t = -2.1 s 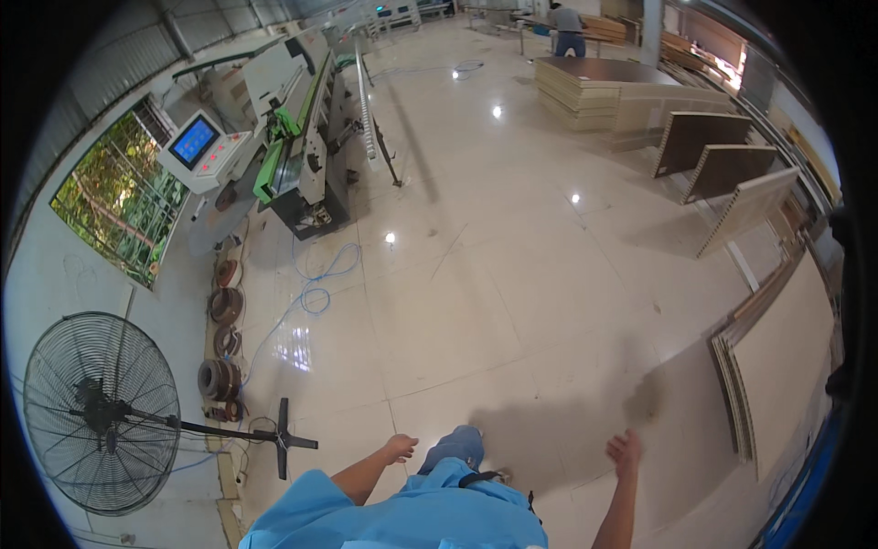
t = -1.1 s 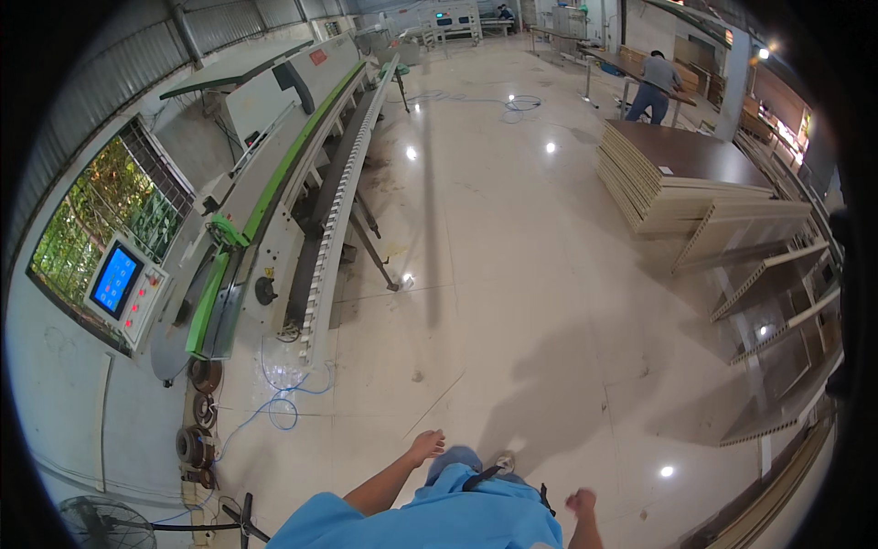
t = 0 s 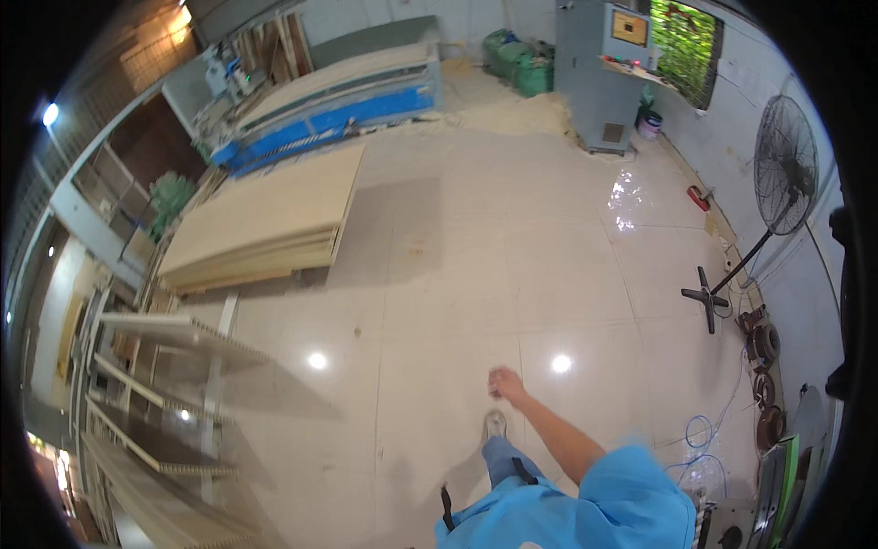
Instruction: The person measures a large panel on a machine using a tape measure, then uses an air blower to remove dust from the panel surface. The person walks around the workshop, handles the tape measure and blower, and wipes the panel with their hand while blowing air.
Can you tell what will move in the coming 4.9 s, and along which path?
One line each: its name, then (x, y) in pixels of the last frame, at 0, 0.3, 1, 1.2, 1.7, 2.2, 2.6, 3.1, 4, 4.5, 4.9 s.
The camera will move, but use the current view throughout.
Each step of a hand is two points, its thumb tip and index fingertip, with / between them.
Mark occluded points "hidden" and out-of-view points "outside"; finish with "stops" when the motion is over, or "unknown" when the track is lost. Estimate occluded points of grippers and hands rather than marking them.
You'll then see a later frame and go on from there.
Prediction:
left hand: (397, 523)/(403, 522) (444, 376)/(449, 379) (510, 248)/(509, 256) (543, 190)/(542, 197) (607, 126)/(609, 132) (632, 67)/(630, 73) (635, 68)/(629, 71) (637, 69)/(635, 71) (637, 72)/(635, 76) (636, 75)/(628, 73) (629, 69)/(620, 63)
right hand: (490, 378)/(486, 375) (545, 378)/(543, 376) (620, 299)/(618, 299) (626, 287)/(623, 286) (658, 133)/(658, 132) (652, 74)/(653, 69) (648, 75)/(647, 72) (648, 73)/(647, 71) (643, 72)/(644, 73) (647, 65)/(646, 64) (623, 57)/(622, 56)

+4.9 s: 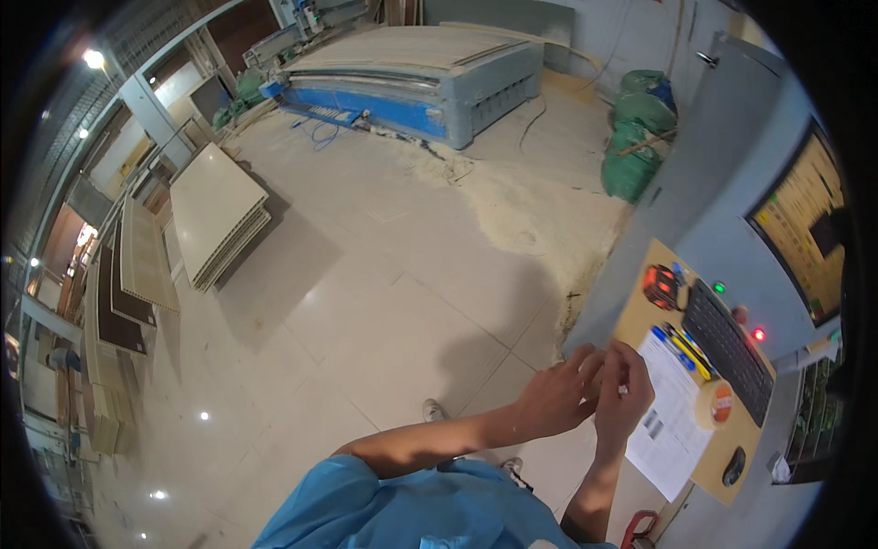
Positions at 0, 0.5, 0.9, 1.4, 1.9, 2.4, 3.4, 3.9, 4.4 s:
left hand: (593, 396)/(595, 355) (439, 304)/(444, 292) (336, 265)/(336, 267) (348, 258)/(345, 262) (434, 236)/(438, 242) (298, 258)/(300, 261) (304, 163)/(305, 168) (326, 109)/(326, 114) (340, 104)/(340, 109)
right hand: (612, 356)/(616, 345) (472, 314)/(473, 318) (437, 266)/(437, 272) (494, 287)/(494, 290) (454, 298)/(453, 303) (454, 230)/(454, 235) (451, 82)/(462, 87) (454, 79)/(462, 80) (442, 78)/(454, 83)

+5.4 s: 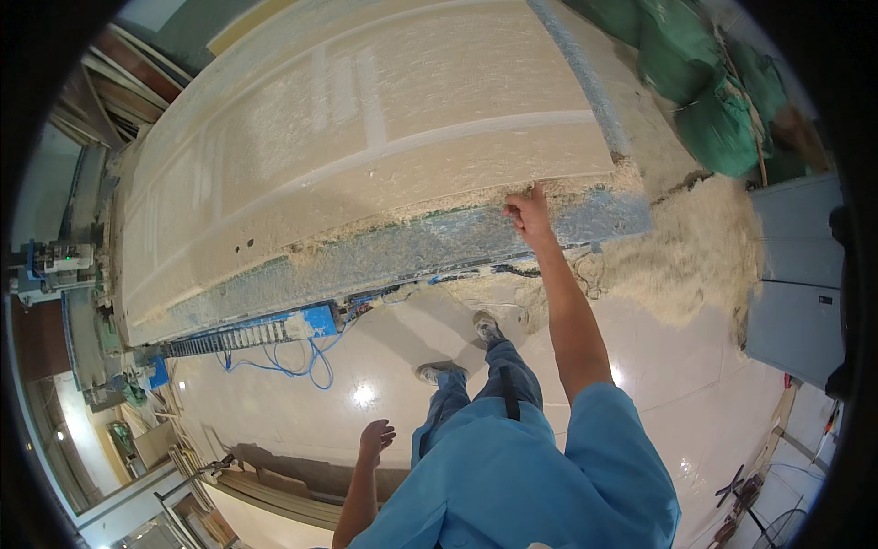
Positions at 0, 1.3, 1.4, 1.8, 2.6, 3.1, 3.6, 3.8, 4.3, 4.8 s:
blue air blow gun with hose: (226, 361) (226, 361) (226, 361) (226, 361) (226, 361) (226, 361) (226, 361) (226, 361) (226, 361) (218, 400)
left hand: (383, 421)/(387, 421) (379, 401)/(385, 399) (383, 412)/(389, 411) (355, 452)/(362, 451) (291, 421)/(299, 419) (292, 445)/(301, 443) (234, 443)/(240, 441) (230, 421)/(232, 418) (228, 420)/(227, 415) (246, 422)/(244, 417)
right hand: (510, 199)/(523, 175) (484, 201)/(508, 187) (479, 196)/(502, 181) (390, 215)/(419, 193) (295, 275)/(314, 253) (259, 337)/(262, 319) (259, 375)/(262, 363) (247, 379)/(249, 369) (240, 348)/(237, 344) (235, 396)/(239, 393)

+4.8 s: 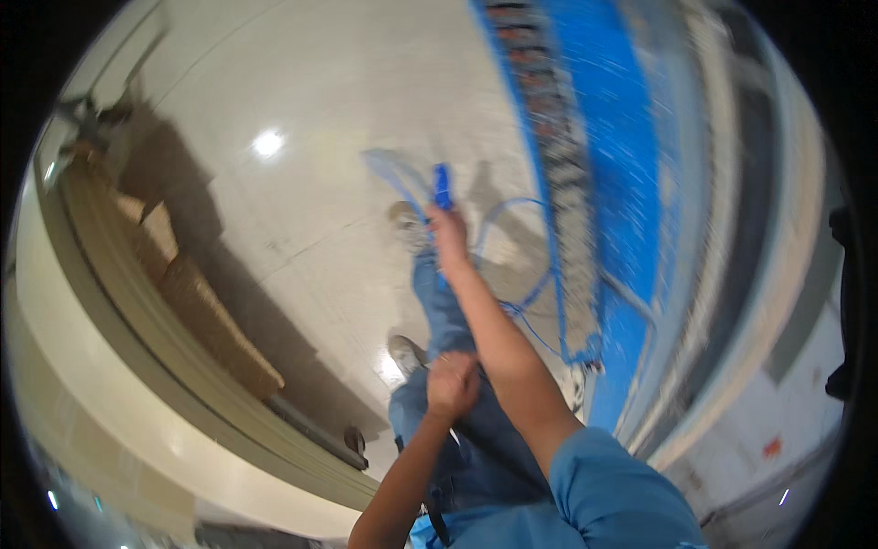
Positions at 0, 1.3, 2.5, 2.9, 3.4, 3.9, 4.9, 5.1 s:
blue air blow gun with hose: (442, 192) (582, 548) (614, 498) (644, 484) (611, 511) (616, 507) (629, 489) (626, 492)
left hand: (474, 375)/(477, 360) (554, 536)/(562, 529) (552, 489)/(548, 487) (569, 509)/(567, 505) (543, 511)/(543, 508) (529, 519)/(526, 517) stops
right hand: (434, 208)/(436, 206) (581, 533)/(584, 526) (610, 484)/(610, 483) (644, 466)/(640, 468) (613, 495)/(604, 497) (621, 488)/(613, 490) (634, 468)/(622, 471) (628, 474)/(617, 475)

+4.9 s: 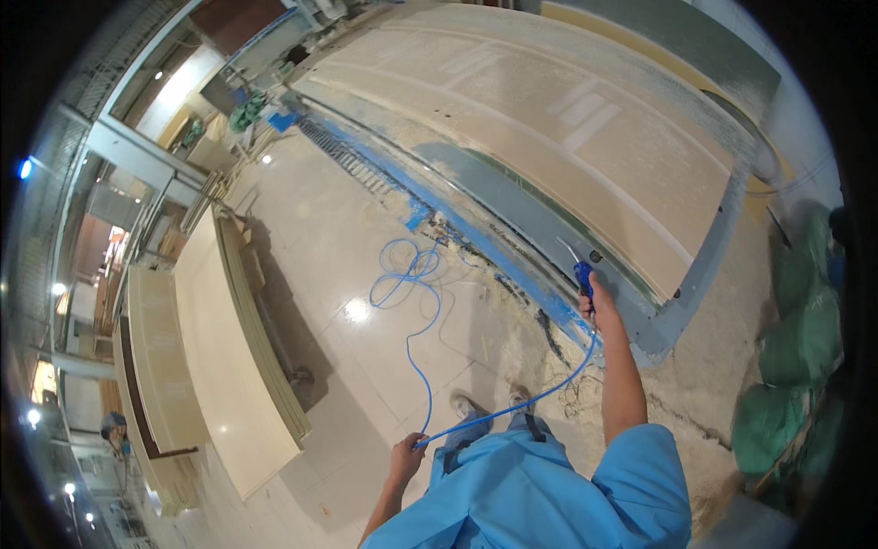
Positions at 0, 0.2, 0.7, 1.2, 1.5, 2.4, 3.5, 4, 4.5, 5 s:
blue air blow gun with hose: (584, 280) (602, 303) (619, 329) (648, 296) (596, 237) (554, 158) (442, 147) (461, 201) (519, 199) (447, 149)
left hand: (426, 439)/(425, 439) (417, 426)/(418, 429) (403, 374)/(400, 373) (363, 387)/(360, 388) (372, 359)/(372, 362) (376, 340)/(378, 350) (330, 342)/(337, 350) (338, 375)/(342, 380) (348, 363)/(351, 368) (366, 382)/(369, 388)
right hand: (595, 270)/(584, 294) (615, 300)/(592, 314) (635, 330)/(610, 335) (663, 296)/(642, 291) (607, 228)/(595, 251) (560, 149)/(554, 169) (449, 140)/(437, 154) (469, 195)/(452, 209) (527, 191)/(511, 208) (454, 142)/(444, 158)

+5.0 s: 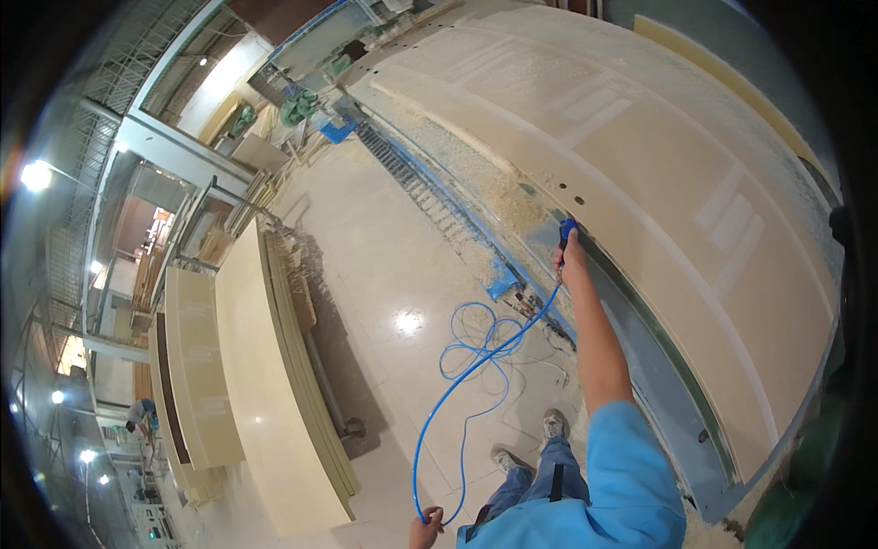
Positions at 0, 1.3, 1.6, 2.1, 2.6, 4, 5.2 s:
blue air blow gun with hose: (565, 237) (657, 461) (634, 395) (590, 280) (590, 255) (479, 162) (564, 277)
left hand: (440, 511)/(441, 512) (418, 470)/(419, 468) (399, 456)/(399, 457) (386, 434)/(389, 437) (385, 400)/(388, 404) (378, 377)/(383, 384) (375, 406)/(380, 410)
right hand: (575, 228)/(560, 249) (671, 453)/(652, 475) (646, 390)/(626, 410) (599, 270)/(585, 293) (598, 252)/(580, 272) (487, 156)/(473, 170) (572, 270)/(555, 292)

